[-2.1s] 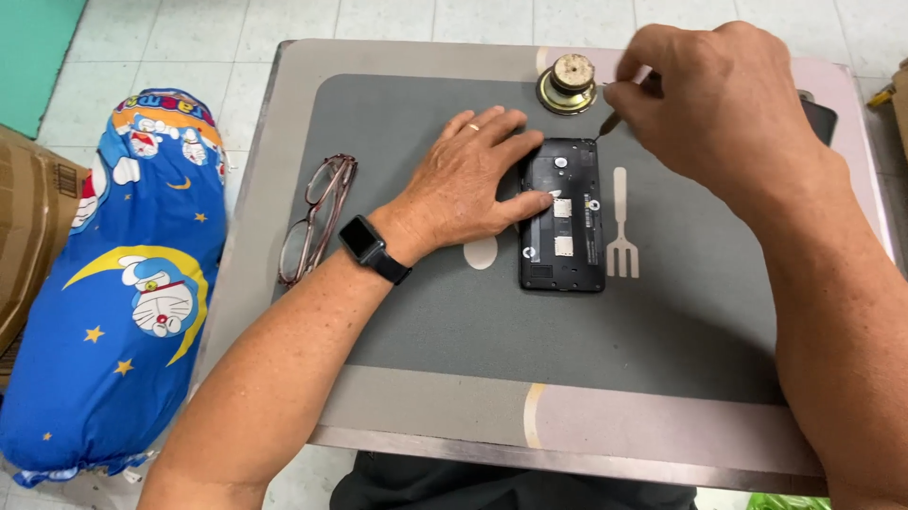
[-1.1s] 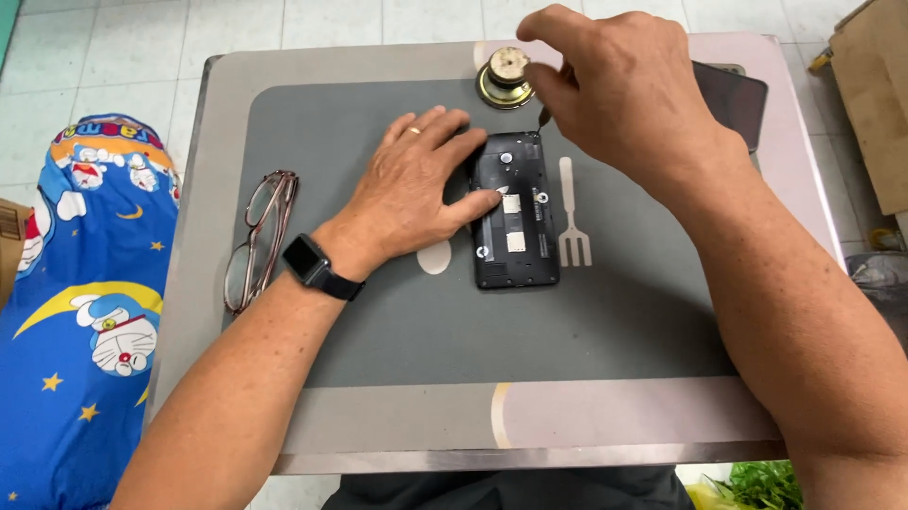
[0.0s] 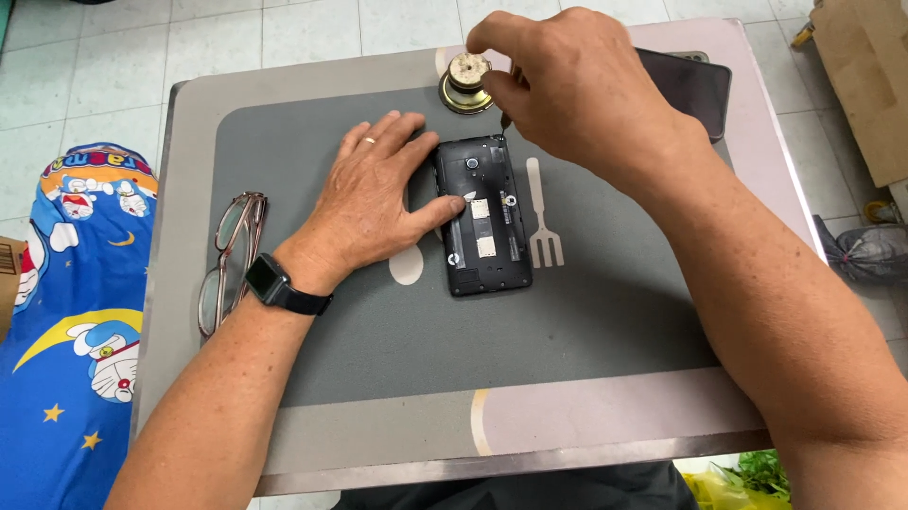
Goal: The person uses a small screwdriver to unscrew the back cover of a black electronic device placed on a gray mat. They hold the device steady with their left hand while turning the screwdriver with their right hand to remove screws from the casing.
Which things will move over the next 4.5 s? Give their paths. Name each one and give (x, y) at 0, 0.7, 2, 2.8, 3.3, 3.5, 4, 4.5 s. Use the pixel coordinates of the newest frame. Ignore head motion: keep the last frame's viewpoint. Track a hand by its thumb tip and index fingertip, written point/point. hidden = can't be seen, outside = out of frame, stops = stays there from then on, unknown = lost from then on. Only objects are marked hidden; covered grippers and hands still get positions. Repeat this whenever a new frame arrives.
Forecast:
right hand: (500, 69)/(479, 47) (522, 80)/(477, 40) (517, 68)/(469, 47) (475, 77)/(461, 40) (522, 83)/(457, 56) (507, 71)/(476, 51) (519, 66)/(464, 33) (519, 81)/(462, 41)

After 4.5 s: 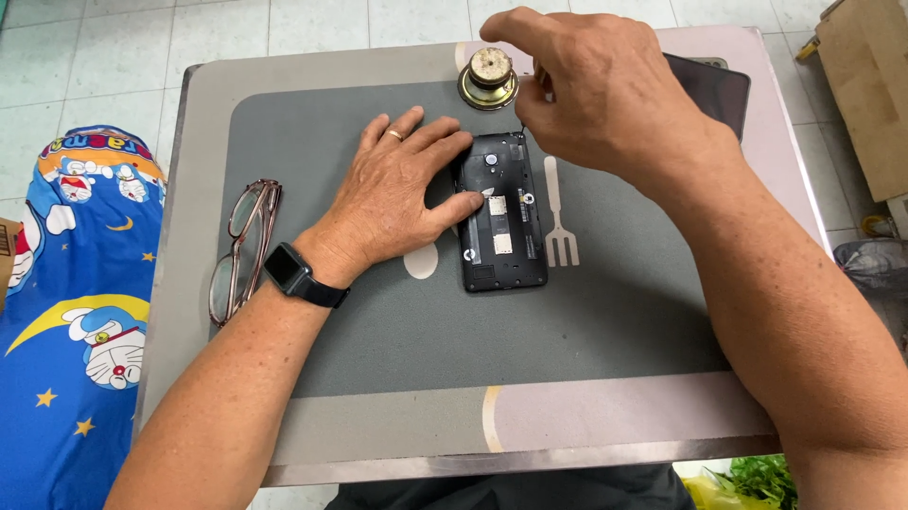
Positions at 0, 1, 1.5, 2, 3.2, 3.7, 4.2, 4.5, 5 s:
right hand: (548, 78)/(493, 34) (548, 90)/(473, 51) (539, 79)/(501, 40) (539, 70)/(493, 37) (546, 71)/(492, 32) (544, 86)/(476, 58) (525, 70)/(483, 52) (530, 81)/(472, 34) (520, 74)/(494, 25)

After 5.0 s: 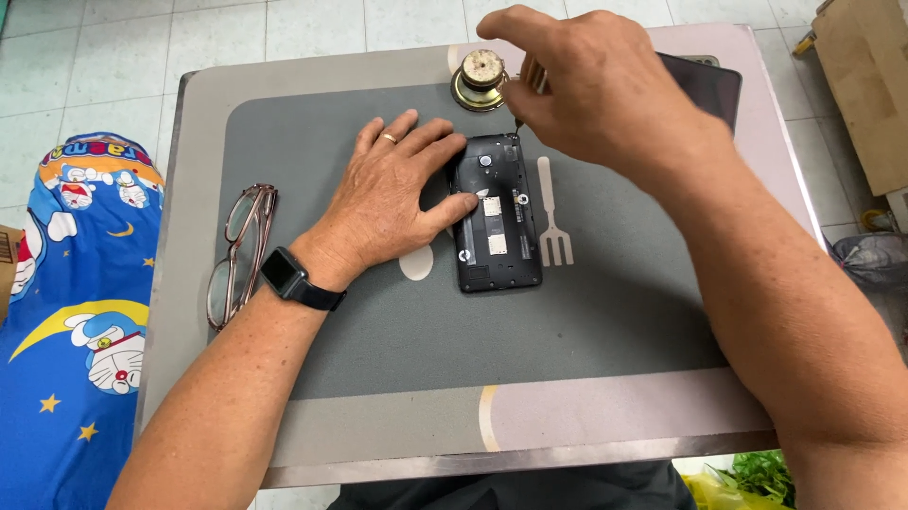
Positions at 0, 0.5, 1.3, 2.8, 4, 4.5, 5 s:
right hand: (511, 76)/(484, 28) (535, 76)/(485, 32) (528, 70)/(478, 43) (538, 74)/(491, 41) (538, 77)/(490, 42) (531, 80)/(482, 44) (519, 73)/(480, 47)

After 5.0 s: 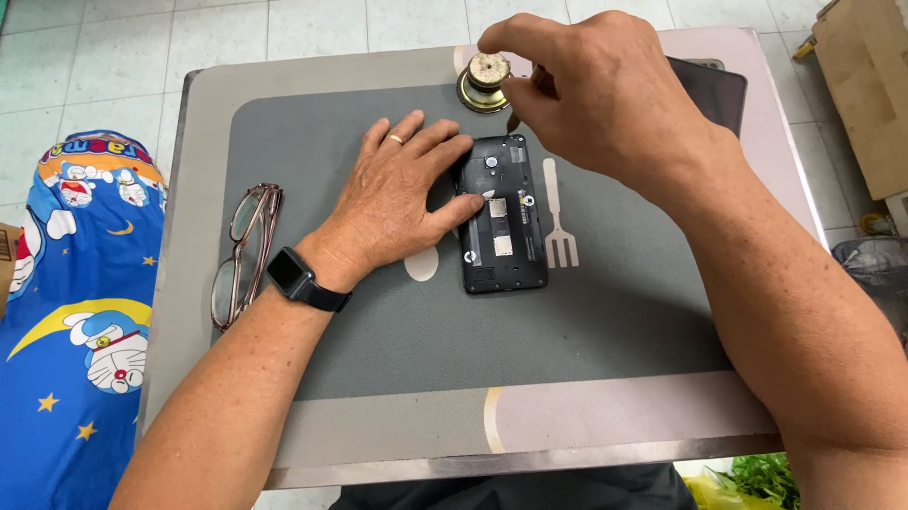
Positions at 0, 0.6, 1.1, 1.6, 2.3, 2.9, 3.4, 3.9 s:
small screwdriver: (528, 96) (527, 96) (518, 96) (518, 107) (519, 98) (514, 126) (513, 126) (530, 120)
black phone with back cover off: (501, 215) (500, 215) (501, 216) (503, 215) (502, 215) (503, 216) (502, 215) (515, 234)
left hand: (476, 199)/(468, 143) (478, 201)/(468, 145) (478, 199)/(470, 144) (479, 201)/(469, 147) (480, 201)/(472, 144) (479, 201)/(471, 147) (480, 201)/(470, 145) (492, 222)/(489, 167)
right hand: (527, 75)/(489, 48) (531, 78)/(489, 60) (529, 98)/(458, 49) (515, 88)/(473, 65) (528, 97)/(463, 45) (510, 80)/(490, 43) (528, 82)/(487, 50) (520, 85)/(500, 67)

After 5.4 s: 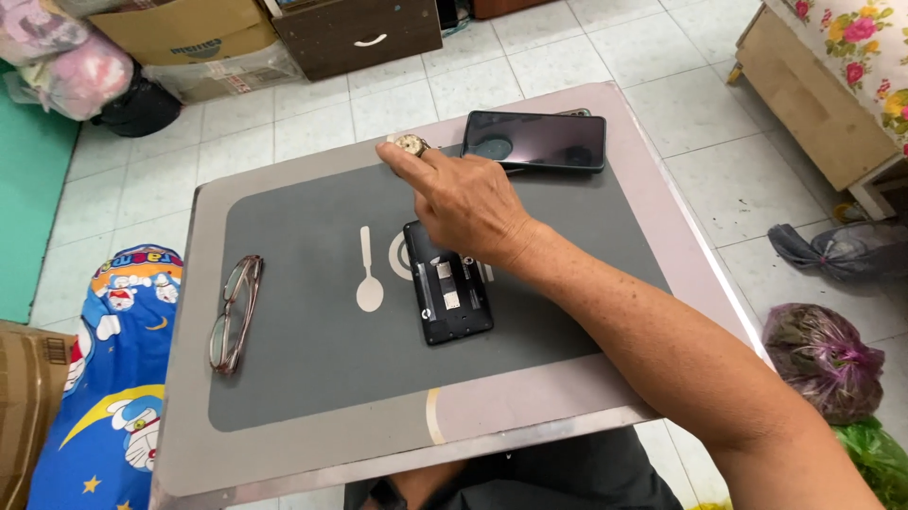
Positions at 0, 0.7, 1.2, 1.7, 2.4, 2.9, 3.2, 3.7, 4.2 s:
right hand: (427, 186)/(379, 146) (422, 199)/(372, 159) (434, 183)/(392, 143) (426, 181)/(396, 158) (423, 170)/(400, 153) (432, 175)/(401, 153) (431, 173)/(418, 152) (431, 178)/(409, 151) (442, 183)/(397, 157)

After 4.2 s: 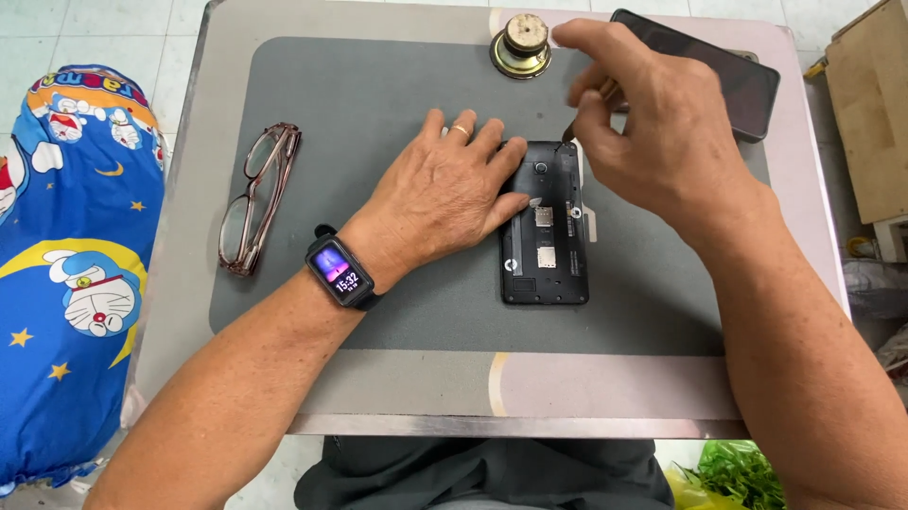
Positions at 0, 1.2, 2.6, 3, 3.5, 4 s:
small screwdriver: (589, 113) (595, 122) hidden (567, 133) (573, 127) (575, 137)
left hand: (528, 196)/(508, 149) (532, 201)/(515, 139) (520, 195)/(512, 142) (521, 198)/(491, 125) (518, 200)/(501, 135) (517, 200)/(502, 139)
right hand: (605, 104)/(562, 43) (601, 105)/(555, 42) (593, 86)/(546, 55) (592, 82)/(545, 59) (582, 72)/(565, 79) (578, 85)/(550, 63)

